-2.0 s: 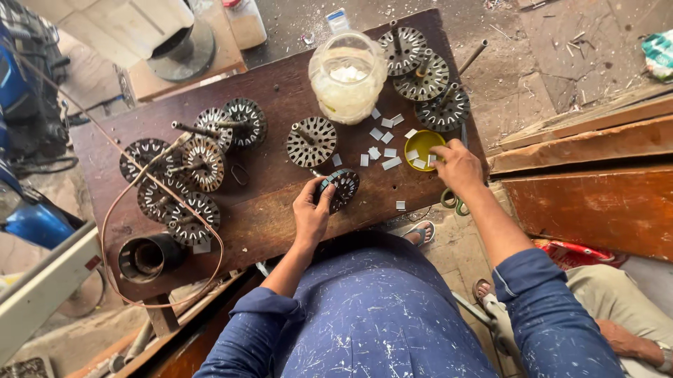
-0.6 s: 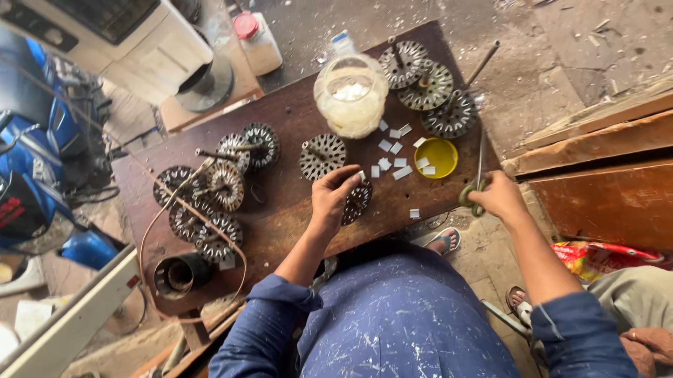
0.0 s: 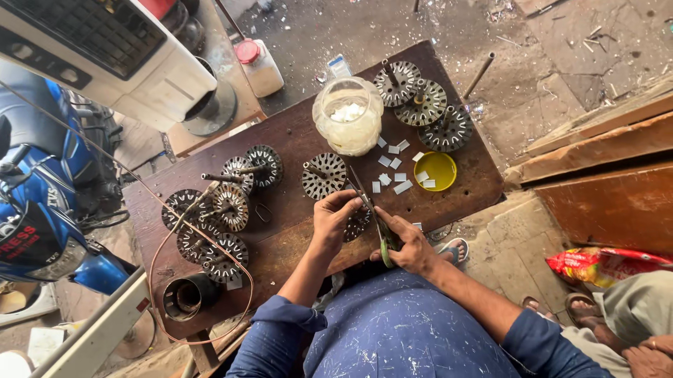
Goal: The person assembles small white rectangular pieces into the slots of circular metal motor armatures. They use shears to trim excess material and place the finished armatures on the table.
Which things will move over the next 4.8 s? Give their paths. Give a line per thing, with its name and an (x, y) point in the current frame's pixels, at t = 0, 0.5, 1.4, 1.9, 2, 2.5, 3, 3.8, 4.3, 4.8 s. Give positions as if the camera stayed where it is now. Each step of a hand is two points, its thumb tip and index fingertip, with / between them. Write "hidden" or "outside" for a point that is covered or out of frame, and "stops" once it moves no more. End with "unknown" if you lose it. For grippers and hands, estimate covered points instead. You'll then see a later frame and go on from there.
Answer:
dark slotted metal armature: (355, 218) (355, 218) (349, 215) (347, 216) (350, 216) (350, 216) (349, 213) (346, 211) (342, 219) (343, 220)
green-handled shears: (376, 222) (397, 197) (383, 189) stops
small white rectangular piece: (360, 193) (355, 208) (359, 213) hidden hidden hidden hidden hidden hidden hidden
left hand: (358, 201)/(360, 194) (361, 207)/(361, 200) (336, 210)/(338, 200) (336, 213)/(343, 206) (336, 213)/(344, 206) (336, 213)/(344, 205) (350, 215)/(342, 209) stops
right hand: (372, 258)/(375, 203) (402, 224)/(399, 197) (363, 214)/(363, 211) (351, 216)/(355, 215) (350, 217)/(354, 216) (351, 220)/(352, 208) (394, 155)/(398, 154) (396, 169)/(395, 162) (356, 104)/(349, 95) (342, 135)/(343, 129)

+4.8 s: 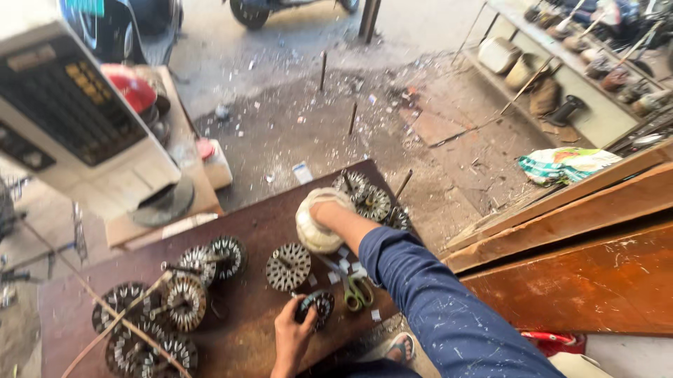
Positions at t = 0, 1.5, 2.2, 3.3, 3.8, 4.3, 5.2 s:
dark slotted metal armature: (314, 311) (308, 291) stops
green-handled shears: (350, 283) (345, 277) (353, 281) (426, 313) (437, 318) (416, 328) (429, 327)
small white rectangular piece: hidden (350, 305) (353, 306) (365, 307) hidden hidden hidden
small white rectangular piece: hidden hidden hidden hidden (412, 265) (442, 279) (433, 284)
left hand: (314, 307)/(307, 299) (352, 304)/(351, 298) (351, 305)/(350, 299) (371, 309)/(368, 301) (384, 279)/(379, 272) (394, 296)/(396, 291) (395, 273)/(397, 269)
right hand: (313, 230)/(312, 225) (358, 300)/(360, 281) (365, 303)/(363, 278) (416, 339)/(419, 305) (424, 344)/(434, 313) (406, 361)/(415, 309) (415, 354)/(429, 317)

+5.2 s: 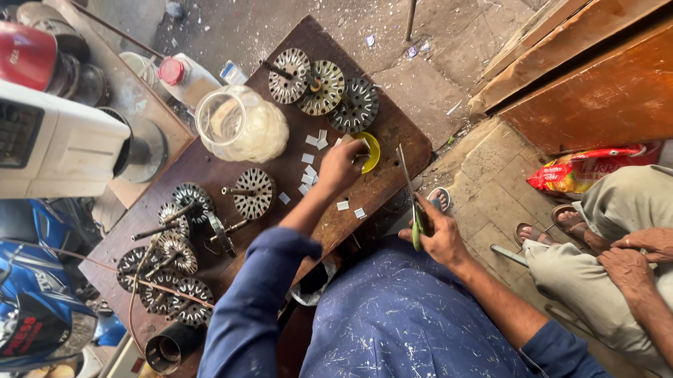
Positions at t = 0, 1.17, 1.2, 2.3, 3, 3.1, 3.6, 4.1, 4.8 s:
green-handled shears: (414, 205) (413, 195) (414, 195) (382, 212) (409, 211) (398, 216) (371, 216) (404, 154) (404, 154)
small white rectangular piece: hidden (358, 165) (358, 164) (367, 186) hidden hidden hidden (358, 184) (358, 184)
small white rectangular piece: hidden hidden hidden hidden (373, 165) (374, 173) (356, 186) (334, 206) (303, 233)
left hand: (365, 157)/(368, 150) (359, 168)/(355, 162) (359, 167)/(356, 161) (362, 186)/(363, 178) (370, 165)/(369, 154) (368, 174)/(370, 164) (352, 191)/(354, 184) (350, 216)/(349, 209) (290, 245)/(287, 238)
right hand: (402, 236)/(416, 193) (404, 222)/(415, 185) (405, 222)/(415, 185) (379, 240)/(388, 193) (402, 240)/(412, 198) (393, 244)/(401, 197) (369, 253)/(374, 196) (384, 205)/(385, 189) (315, 232)/(313, 230)

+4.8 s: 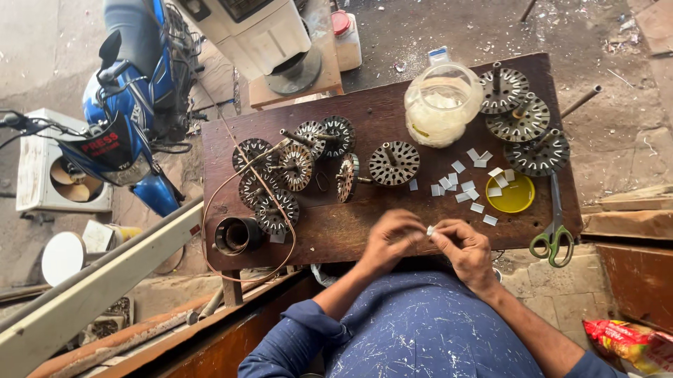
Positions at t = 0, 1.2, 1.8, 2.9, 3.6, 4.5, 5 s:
dark slotted metal armature: (347, 177) (412, 213) stops
small white rectangular piece: hidden (462, 227) (462, 227) (440, 216) hidden hidden hidden
left hand: (416, 231)/(416, 224) (402, 206)/(410, 203) (406, 204)/(415, 203) (413, 208)/(414, 199) (409, 208)/(416, 197) (415, 216)/(410, 204) (413, 214)/(405, 203)
right hand: (439, 236)/(436, 233) (413, 217)/(417, 215) (419, 217)/(423, 211) (441, 220)/(442, 213) (423, 211)/(427, 210) (448, 213)/(456, 203) (484, 225)/(492, 219)

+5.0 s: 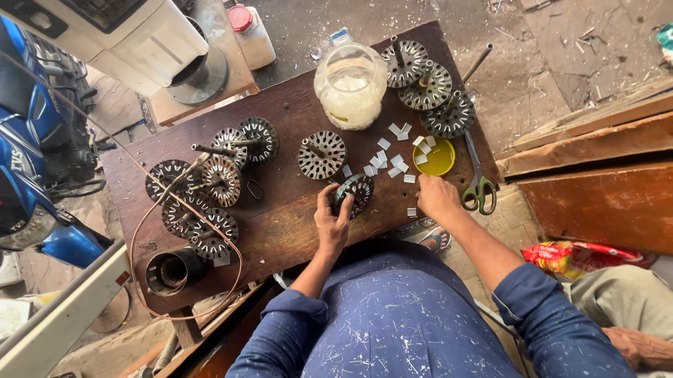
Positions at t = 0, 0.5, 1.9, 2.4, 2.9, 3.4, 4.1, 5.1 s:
dark slotted metal armature: (353, 196) (353, 194) (350, 192) (349, 182) (348, 180) (352, 194) (354, 194) (389, 221)
small white rectangular piece: (421, 187) (372, 189) hidden hidden hidden hidden hidden hidden
left hand: (349, 196)/(340, 187) (345, 193)/(348, 180) (343, 186)/(346, 173) (338, 168)/(344, 160) (338, 169)/(343, 164) (348, 195)/(340, 188) (338, 189)/(337, 179) (399, 247)/(383, 218)
right hand: (416, 190)/(422, 183) (377, 192)/(377, 186) (356, 194)/(359, 192) (346, 177)/(349, 169) (348, 175)/(345, 169) (427, 171)/(430, 166) (364, 194)/(365, 186) (419, 234)/(408, 225)

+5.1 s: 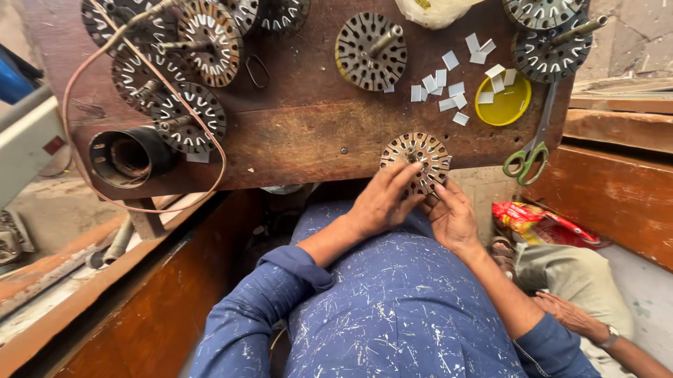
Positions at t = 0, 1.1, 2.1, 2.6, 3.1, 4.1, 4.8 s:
dark slotted metal armature: (415, 164) (383, 129) (393, 131) (398, 128) (397, 128) (397, 126) (401, 120)
small white rectangular piece: (461, 119) (461, 119) (426, 124) (407, 127) hidden hidden hidden
small white rectangular piece: hidden hidden hidden hidden hidden (452, 93) (424, 125)
left hand: (419, 199)/(420, 165) (383, 125)/(384, 111) (394, 126)/(387, 111) (386, 124)/(404, 119) (384, 120)/(396, 107) (394, 123)/(387, 109) (387, 118)/(392, 101)
right hand: (441, 187)/(431, 172) (396, 130)/(398, 105) (451, 115)/(454, 112) (412, 131)/(416, 128) (401, 129)/(406, 126) (453, 103)/(457, 90) (421, 135)/(427, 124)

